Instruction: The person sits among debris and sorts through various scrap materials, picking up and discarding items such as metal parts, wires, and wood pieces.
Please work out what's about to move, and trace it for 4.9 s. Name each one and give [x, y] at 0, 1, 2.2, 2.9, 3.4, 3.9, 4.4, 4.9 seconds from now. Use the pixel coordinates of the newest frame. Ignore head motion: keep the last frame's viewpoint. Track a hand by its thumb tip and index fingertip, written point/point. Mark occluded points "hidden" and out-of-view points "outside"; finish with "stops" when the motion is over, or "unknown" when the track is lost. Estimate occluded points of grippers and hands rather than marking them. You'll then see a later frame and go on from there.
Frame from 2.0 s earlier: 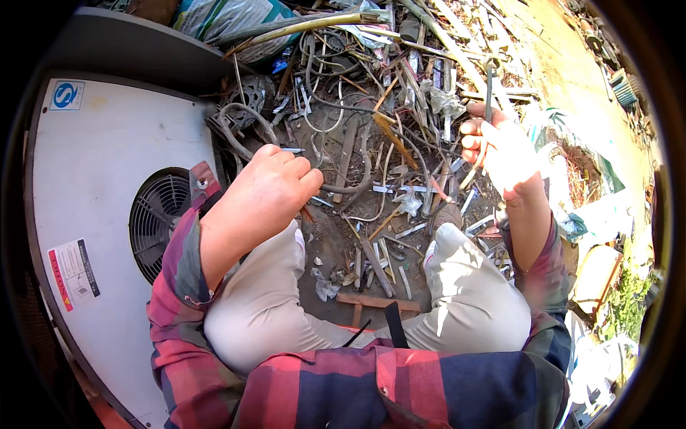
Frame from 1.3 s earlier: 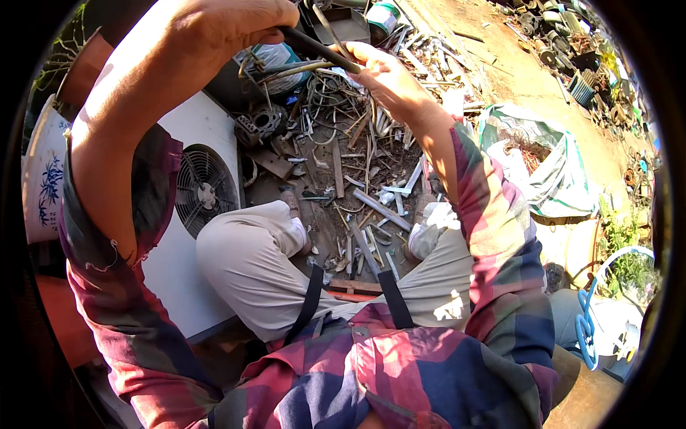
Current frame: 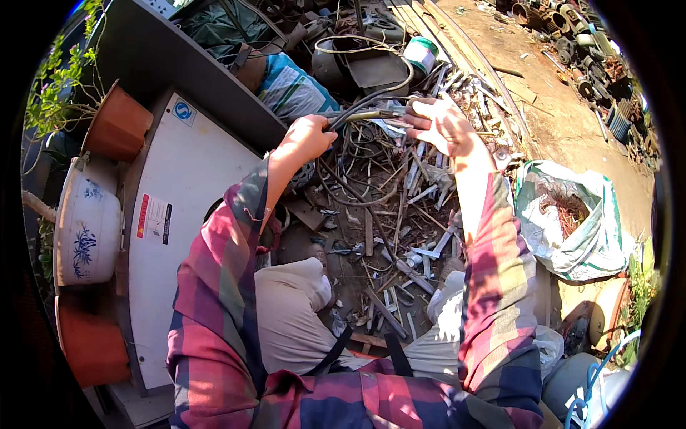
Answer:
long grey cable bundle: [359, 113] [240, 60] hidden hidden hidden hidden hidden hidden
short thick dark cable: hidden hidden [347, 151] [436, 69] [423, 77] [388, 113] [445, 160] [363, 125]
left hand: [329, 139]/[319, 138] [225, 65]/[223, 66] [324, 280]/[325, 258] [312, 289]/[312, 269] [273, 203]/[267, 179] [314, 210]/[320, 208] [381, 285]/[374, 292] [368, 232]/[381, 231]
right hand: [412, 107]/[408, 108] [439, 60]/[431, 58] [338, 164]/[343, 166] [447, 97]/[439, 102] [512, 192]/[504, 208] [482, 181]/[465, 194] [521, 134]/[510, 134] [386, 247]/[379, 240]

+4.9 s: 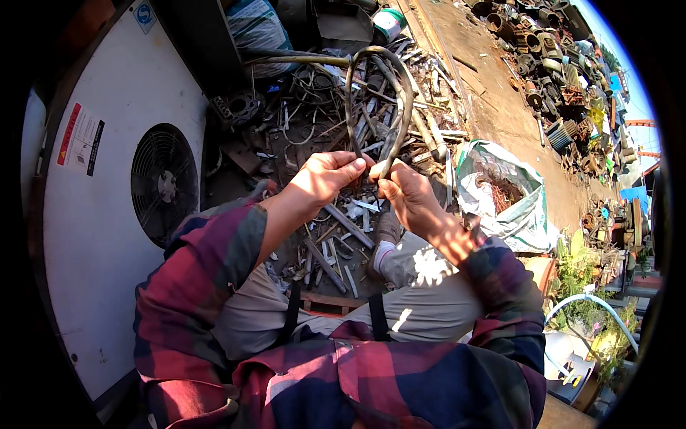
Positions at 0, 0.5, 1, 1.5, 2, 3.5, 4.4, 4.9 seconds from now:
short thick dark cable: [384, 54] [258, 115] [271, 122] [472, 178] [478, 166] hidden hidden hidden
bundle of wooden strips: hidden hidden hidden hidden hidden [350, 124] [376, 141] [348, 133]
left hand: [362, 162]/[369, 165] [353, 164]/[364, 165] [345, 195]/[352, 177] [268, 244]/[285, 206] [277, 237]/[297, 196] [290, 247]/[295, 214] stops
right hand: [380, 181]/[373, 173] [373, 196]/[357, 173] [385, 197]/[378, 184] [472, 197]/[472, 197] [476, 170]/[483, 164] [344, 134]/[366, 126] [370, 158]/[370, 141] [348, 151]/[357, 144]

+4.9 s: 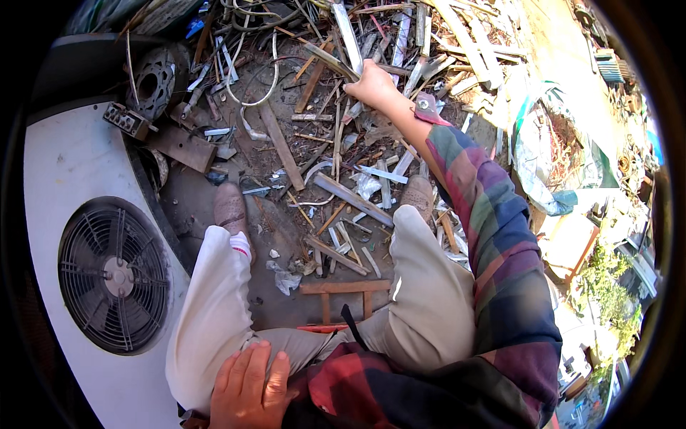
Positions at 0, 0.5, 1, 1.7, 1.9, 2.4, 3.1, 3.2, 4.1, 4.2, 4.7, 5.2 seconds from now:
bundle of wooden strips: [345, 56] [351, 34] [418, 19] [344, 89] [353, 82] [419, 44] [393, 152] [396, 140] [537, 118] [494, 130] [339, 178] [312, 233]
left hand: [290, 389]/[283, 354] [283, 388]/[280, 354] [284, 384]/[285, 348] [288, 387]/[290, 351] [285, 387]/[287, 350] [286, 386]/[285, 348] [287, 390]/[290, 350] [287, 392]/[288, 353] [262, 383]/[246, 372] [263, 379]/[247, 367] [262, 376]/[247, 355] [263, 385]/[256, 362]
right hand: [351, 87]/[365, 71] [353, 66]/[368, 57] [406, 36]/[425, 37] [391, 100]/[386, 86] [394, 90]/[395, 80] [415, 66]/[425, 52] [428, 140]/[421, 130] [434, 140]/[429, 125] [515, 109]/[509, 103] [468, 134]/[467, 128] [359, 200]/[365, 184] [333, 255]/[336, 240]

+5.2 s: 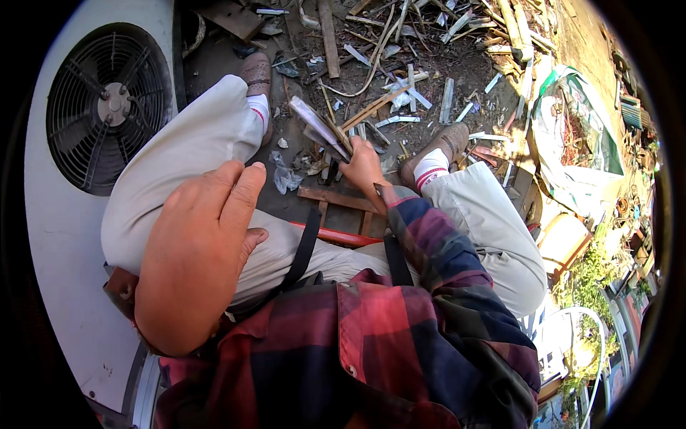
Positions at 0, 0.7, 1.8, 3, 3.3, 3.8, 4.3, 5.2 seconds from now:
bundle of wooden strips: [327, 131] [342, 100] [316, 133] [405, 100] [363, 67] [300, 58] outside [186, 369]
left hand: [245, 236]/[258, 170] [248, 226]/[245, 170] [249, 215]/[253, 160] [410, 212]/[380, 106] [374, 148]/[360, 104] [346, 155]/[343, 101] [262, 424]/[195, 415] [193, 357]/[194, 368]
right hand: [344, 159]/[350, 144] [356, 135]/[364, 114] [334, 160]/[340, 150] [427, 141]/[385, 108] [413, 124]/[381, 96] [471, 112]/[437, 85] [467, 69]/[442, 48] outside

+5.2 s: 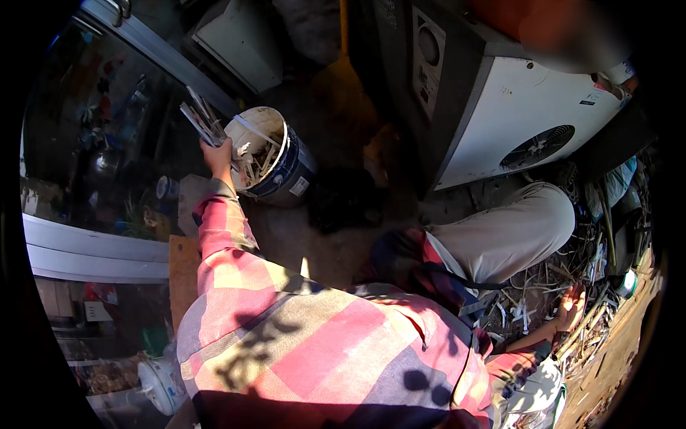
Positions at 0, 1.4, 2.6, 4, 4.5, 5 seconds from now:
thin wire piece: hidden hidden [499, 268] [559, 349] [563, 385] [526, 417]
left hand: [227, 138]/[202, 135] [564, 249]/[576, 252] [545, 257]/[553, 253] [539, 253]/[553, 252] [535, 252]/[550, 253] [539, 262]/[551, 263]
right hand: [580, 293]/[579, 283] [496, 299]/[497, 298] [490, 269]/[491, 274] [555, 351]/[554, 340] [560, 388]/[561, 383] [526, 425]/[520, 424]

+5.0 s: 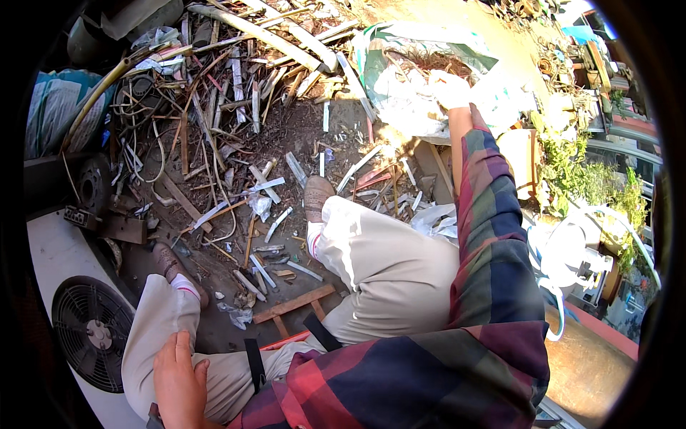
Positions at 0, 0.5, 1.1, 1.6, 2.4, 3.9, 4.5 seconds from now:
left hand: [204, 369]/[184, 335] [204, 370]/[184, 334] [203, 368]/[187, 332] [217, 376]/[200, 334] [214, 374]/[198, 339] stops
right hand: [445, 72]/[441, 77] [349, 98]/[347, 96] [301, 188]/[298, 186] [277, 147]/[280, 138] [263, 119]/[262, 118] [218, 117]/[222, 110] [278, 81]/[276, 87]

